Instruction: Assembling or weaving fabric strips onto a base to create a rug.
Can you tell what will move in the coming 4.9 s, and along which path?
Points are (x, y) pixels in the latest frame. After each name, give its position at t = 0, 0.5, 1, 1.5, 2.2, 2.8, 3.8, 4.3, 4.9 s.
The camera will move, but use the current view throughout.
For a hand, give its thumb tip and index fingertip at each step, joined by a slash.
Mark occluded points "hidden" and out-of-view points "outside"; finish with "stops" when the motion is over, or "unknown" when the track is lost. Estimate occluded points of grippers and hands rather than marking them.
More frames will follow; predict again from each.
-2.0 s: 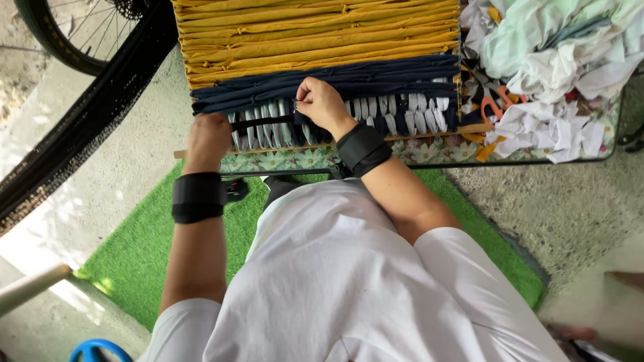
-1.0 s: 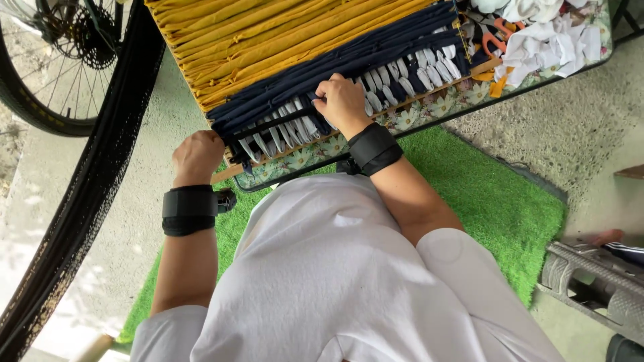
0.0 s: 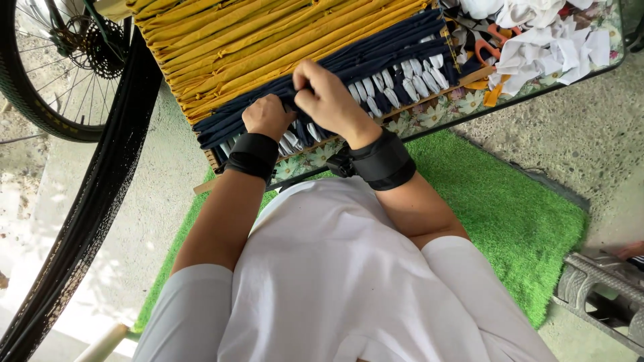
black fabric strip: (291, 100) (291, 123) (274, 118) (252, 137) (277, 79) (289, 105) (251, 135) (260, 97) (291, 105)
left hand: (295, 113)/(278, 111) (281, 121)/(277, 117) (264, 122)/(266, 110) (196, 156)/(205, 156) (289, 106)/(294, 109) (283, 118)/(276, 118) (205, 146)/(215, 150) (252, 99)/(263, 91) (277, 117)/(276, 116)
right hand: (300, 88)/(301, 81) (292, 119)/(290, 116) (282, 113)/(292, 112) (297, 112)/(297, 109) (279, 85)/(269, 83) (281, 106)/(283, 102) (288, 113)/(291, 111) (264, 111)/(269, 116) (297, 95)/(293, 90)

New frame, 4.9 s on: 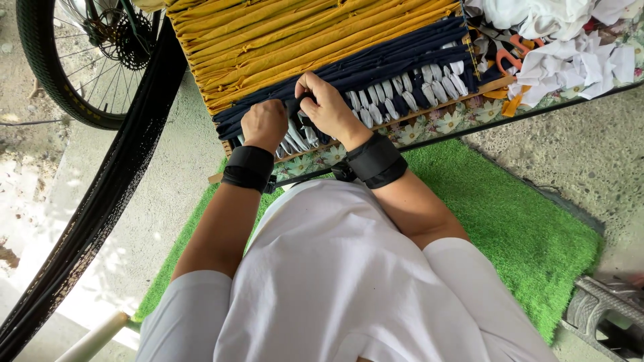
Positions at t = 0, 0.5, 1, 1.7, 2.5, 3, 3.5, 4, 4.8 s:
black fabric strip: (297, 107) (294, 111) (285, 115) (291, 122) (289, 115) (285, 116) (276, 127) (267, 138) (282, 102)
left hand: (283, 118)/(283, 116) (284, 118)/(287, 118) (287, 127)/(279, 115) (284, 125)/(288, 118) (280, 123)/(289, 114) (285, 122)/(283, 107) (257, 138)/(260, 129) (226, 149)/(231, 150) (285, 119)/(277, 120)
right hand: (303, 97)/(300, 92) (298, 102)/(296, 100) (286, 109)/(283, 104) (292, 112)/(297, 114) (289, 124)/(291, 121) (289, 113)/(293, 109) (294, 113)/(299, 109) (303, 116)/(304, 115) (289, 103)/(286, 102)

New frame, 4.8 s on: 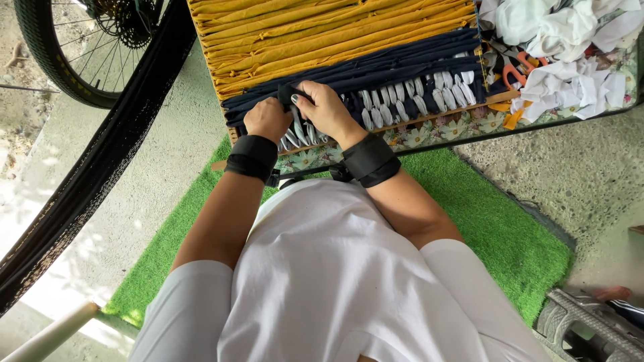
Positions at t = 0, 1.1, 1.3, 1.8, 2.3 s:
black fabric strip: (287, 97) (287, 113) (280, 116) (270, 125) (288, 96)
left hand: (286, 114)/(278, 114) (282, 120)/(289, 113) (277, 116)/(276, 108) (235, 121)/(238, 124) (290, 102)/(288, 103)
right hand: (295, 97)/(292, 96) (289, 119)/(290, 115) (288, 109)/(293, 109) (300, 108)/(303, 108) (291, 98)/(295, 94)

